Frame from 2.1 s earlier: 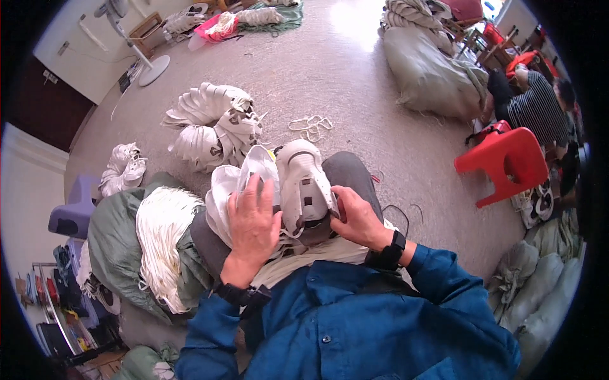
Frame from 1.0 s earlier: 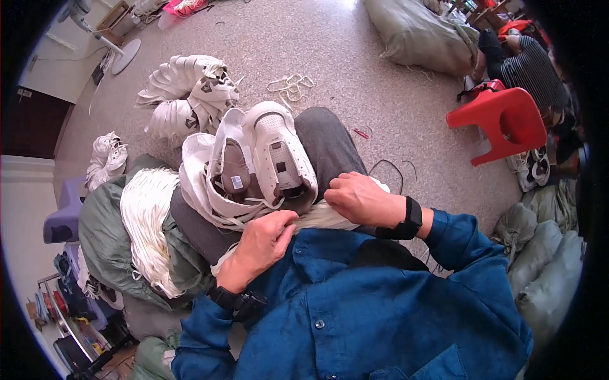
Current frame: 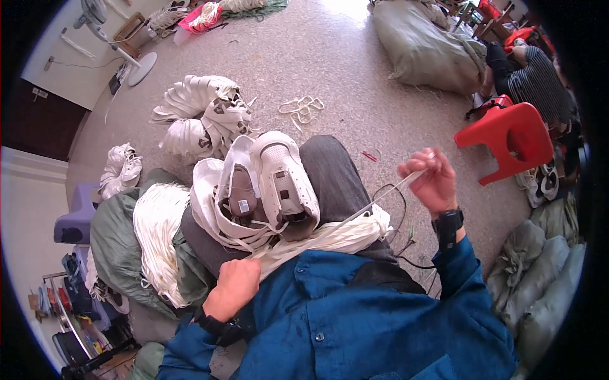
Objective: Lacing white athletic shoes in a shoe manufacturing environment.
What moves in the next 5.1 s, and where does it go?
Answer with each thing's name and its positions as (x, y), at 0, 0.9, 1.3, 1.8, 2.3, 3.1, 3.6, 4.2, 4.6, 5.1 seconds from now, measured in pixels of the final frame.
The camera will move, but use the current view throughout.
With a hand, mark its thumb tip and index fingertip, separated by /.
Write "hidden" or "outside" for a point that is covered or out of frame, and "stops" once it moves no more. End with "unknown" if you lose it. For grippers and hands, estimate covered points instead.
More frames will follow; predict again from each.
flat white shoelace: (357, 213) (313, 184) (305, 177) (304, 178) (298, 179) (301, 179) (261, 203) (265, 181) (333, 173) (322, 168)
left hand: (256, 272)/(251, 272) (300, 197)/(296, 182) (306, 198)/(298, 180) (309, 199)/(301, 180) (317, 201)/(303, 178) (297, 191)/(293, 192) (228, 222)/(224, 227) (290, 226)/(293, 209) (297, 226)/(306, 229) (323, 207)/(328, 196)
right hand: (439, 146)/(439, 164) (321, 184)/(318, 187) (311, 176)/(310, 175) (311, 175)/(309, 170) (302, 175)/(307, 171) (304, 187)/(312, 183) (298, 191)/(298, 185) (306, 189)/(291, 179) (374, 147)/(364, 140) (330, 201)/(319, 210)

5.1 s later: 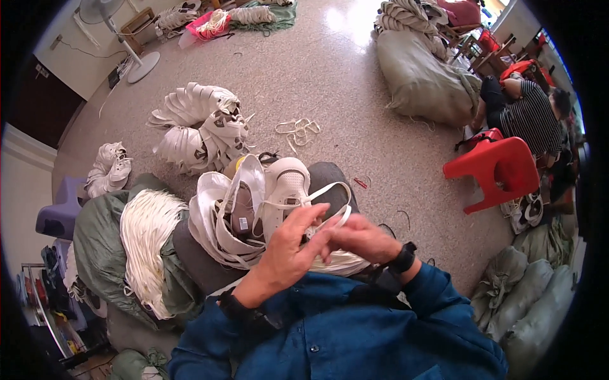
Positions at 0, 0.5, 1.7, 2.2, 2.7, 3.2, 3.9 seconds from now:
white athletic shoe upper: (288, 198) (288, 198) (288, 199) (293, 205) (292, 201) (292, 208) (292, 215)
left hand: (327, 233)/(331, 222) (304, 233)/(306, 229) (293, 219)/(292, 213) (287, 212)/(284, 201) (280, 198)/(271, 180) (284, 216)/(284, 186) (288, 216)/(288, 192)
right hand: (334, 227)/(321, 235) (333, 222)/(325, 218) (305, 218)/(300, 210) (309, 208)/(310, 207) (300, 224)/(299, 218) (305, 228)/(305, 221) (306, 213)/(304, 212)

